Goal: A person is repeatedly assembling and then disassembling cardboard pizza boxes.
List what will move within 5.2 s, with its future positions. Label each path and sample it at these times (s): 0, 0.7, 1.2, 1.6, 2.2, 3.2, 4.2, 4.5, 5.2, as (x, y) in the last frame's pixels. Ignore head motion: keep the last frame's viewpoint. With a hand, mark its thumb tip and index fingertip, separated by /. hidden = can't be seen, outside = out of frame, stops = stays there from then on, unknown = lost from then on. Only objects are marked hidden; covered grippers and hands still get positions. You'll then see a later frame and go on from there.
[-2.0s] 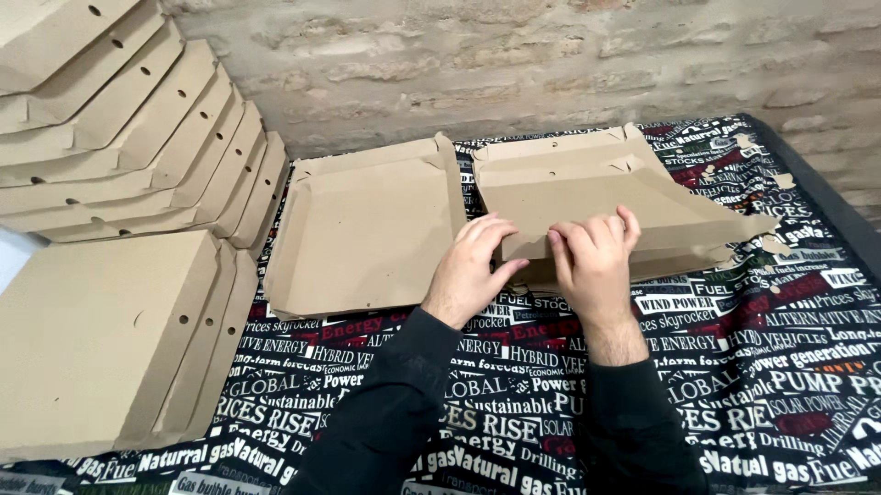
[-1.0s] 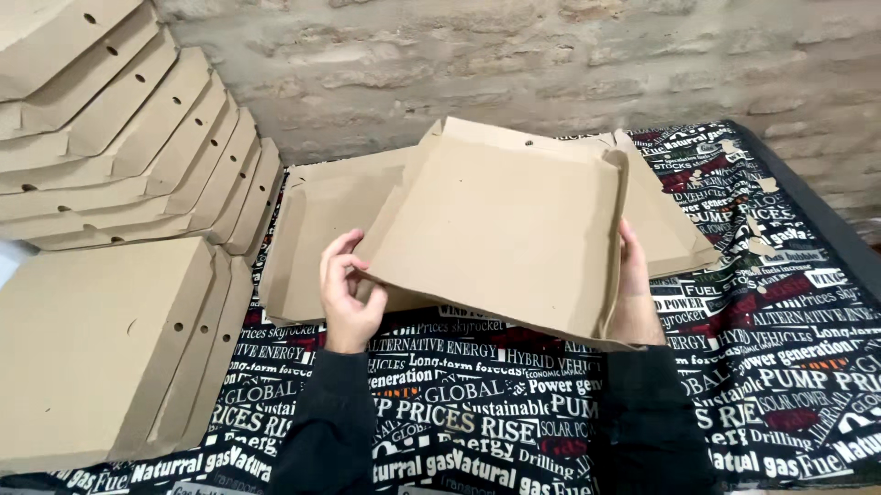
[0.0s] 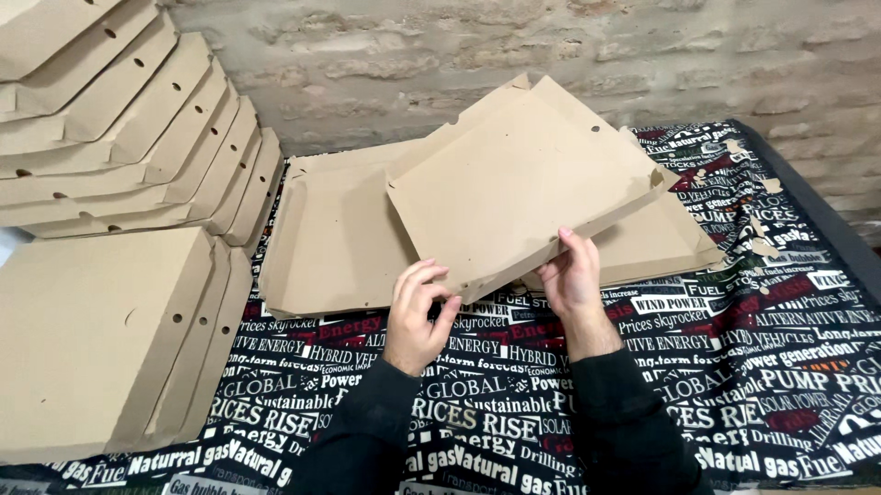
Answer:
cardboard pizza box lid: (523, 186) (520, 180) (489, 186) (486, 226) (495, 197) (509, 192) (462, 201) (468, 205) (493, 236)
left hand: (461, 296)/(451, 295) (413, 273)/(392, 250) (389, 267)/(374, 244) (363, 269)/(359, 248) (469, 331)/(447, 280) (476, 309)/(472, 308) (387, 276)/(373, 253) (371, 278)/(363, 255) (373, 279)/(372, 254)
right hand: (562, 235)/(559, 229) (538, 250)/(540, 242) (651, 240)/(571, 192) (628, 213)/(584, 227) (543, 228)/(545, 223) (534, 239)/(541, 229) (642, 217)/(605, 189) (665, 213)/(619, 217) (619, 216)/(590, 220)

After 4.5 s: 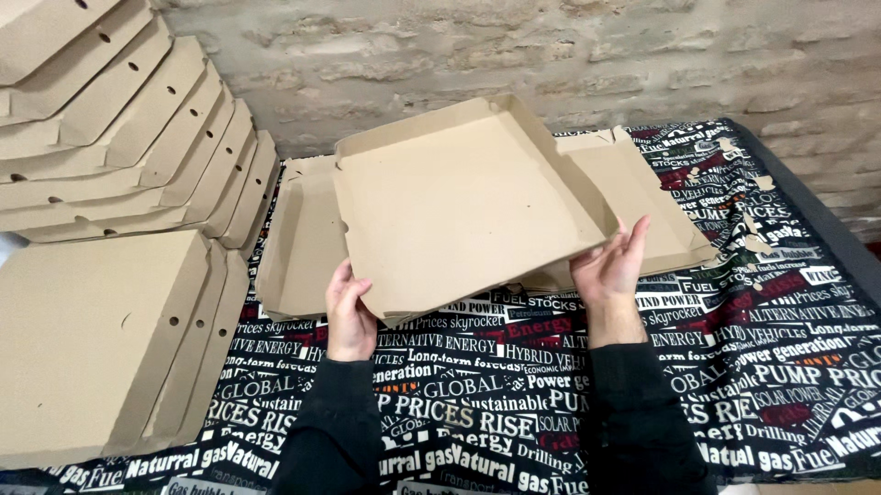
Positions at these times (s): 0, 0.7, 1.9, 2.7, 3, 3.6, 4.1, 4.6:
cardboard pizza box lid: (461, 206) (487, 236) (509, 191) (528, 191) (564, 185) (580, 135) (532, 111) (492, 93)
cardboard pizza box base tray: (306, 242) (306, 242) (306, 242) (306, 242) (306, 242) (337, 236) (308, 243) (283, 248)
left hand: (365, 279)/(357, 257) (367, 281)/(366, 256) (474, 310)/(463, 299) (486, 321)/(474, 296) (394, 294)/(360, 268) (319, 318)/(269, 300) (322, 316)/(276, 299) (323, 316)/(276, 298)
right hand: (656, 212)/(610, 216) (611, 215)/(582, 220) (554, 224)/(559, 215) (573, 230)/(575, 226) (617, 231)/(614, 229) (578, 199)/(586, 187) (525, 161)/(533, 149) (487, 137)/(495, 122)

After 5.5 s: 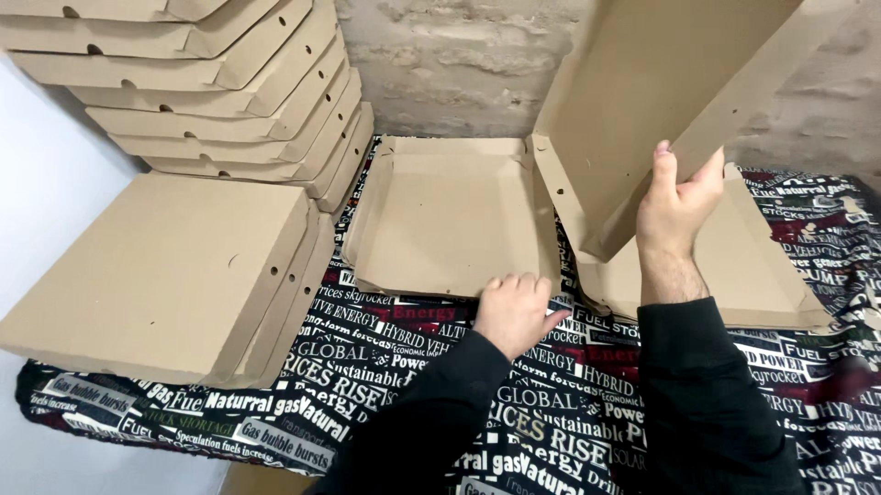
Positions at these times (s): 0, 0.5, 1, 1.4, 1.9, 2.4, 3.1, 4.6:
cardboard pizza box lid: (674, 96) (652, 95) (584, 109) (477, 125) (425, 158) (416, 193) (443, 221) (446, 232)
cardboard pizza box base tray: (447, 227) (446, 229) (441, 227) (443, 226) (436, 234) (437, 246) (404, 298) hidden
left hand: (572, 313)/(536, 296) (549, 305)/(546, 298) (523, 303)/(529, 292) (530, 295)/(534, 292) (533, 295)/(534, 294) (531, 295)/(534, 292) (408, 328)/(401, 324) (373, 292)/(356, 278)
right hand: (668, 148)/(686, 127) (654, 136)/(663, 132) (591, 143)/(611, 116) (513, 164)/(521, 129) (450, 173)/(454, 143) (436, 203)/(442, 179) (441, 290)/(429, 259) (533, 294)/(530, 277)

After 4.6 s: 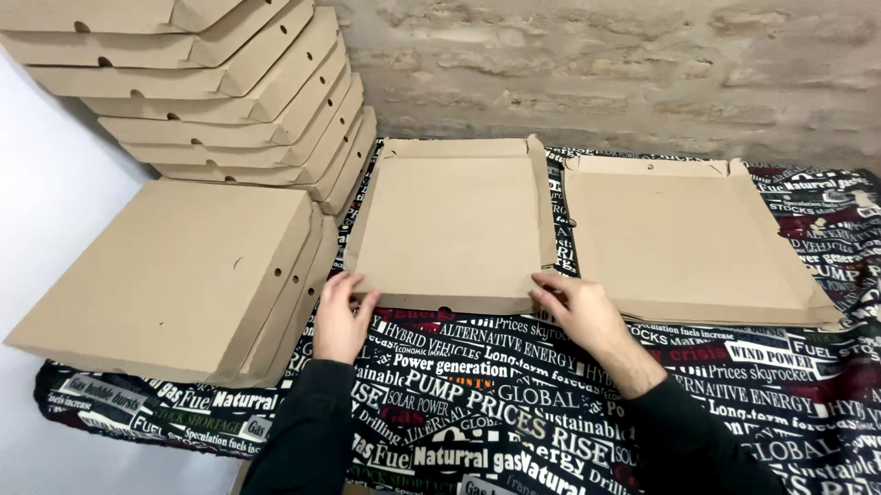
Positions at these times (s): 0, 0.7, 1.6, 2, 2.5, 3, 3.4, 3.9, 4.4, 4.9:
cardboard pizza box lid: (449, 231) (448, 234) (197, 278) (152, 263) (153, 255) stops
cardboard pizza box base tray: hidden hidden (443, 220) (443, 220) (443, 220) (450, 212) (452, 207) (449, 204) (541, 238) (601, 215)
left hand: (377, 291)/(361, 278) (380, 284)/(350, 291) (65, 378)/(61, 394) (70, 331)/(67, 333) (222, 312)/(187, 304) (468, 281)/(462, 275) (469, 264)/(466, 263) (464, 258)/(460, 259) (587, 291)/(616, 267) (578, 308)/(579, 277)
right hand: (536, 291)/(532, 275) (531, 295)/(530, 277) (506, 329)/(494, 331) (500, 338)/(489, 339) (505, 338)/(498, 337) (537, 318)/(534, 317) (537, 315)/(534, 314) (539, 311)/(535, 311) (604, 264)/(568, 265) (661, 256)/(654, 270)

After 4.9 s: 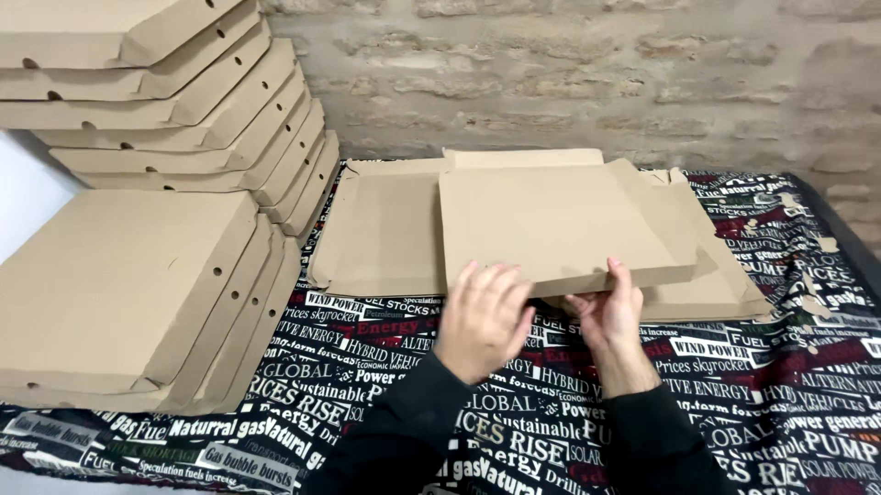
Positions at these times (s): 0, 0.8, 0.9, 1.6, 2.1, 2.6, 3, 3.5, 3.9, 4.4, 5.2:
cardboard pizza box base tray: (557, 223) (564, 228) (564, 226) (556, 267) (520, 249) (533, 238) (545, 229) (545, 232) (543, 224) (449, 260) (424, 264)
left hand: (533, 309)/(532, 279) (472, 300)/(481, 291) (475, 301)/(486, 293) (372, 258)/(411, 256) (415, 270)/(409, 268) (437, 287)/(414, 247) (469, 298)/(457, 281) (473, 299)/(459, 279) (447, 284)/(430, 258) (379, 288)/(334, 283) (413, 339)/(383, 306)
right hand: (612, 258)/(609, 272) (611, 260)/(609, 274) (608, 260)/(606, 271) (694, 235)/(663, 248) (715, 258)/(623, 237) (570, 272)/(572, 274) (579, 270)/(584, 279) (577, 271)/(583, 277) (587, 274)/(586, 271) (558, 274)/(562, 257) (580, 322)/(582, 298)

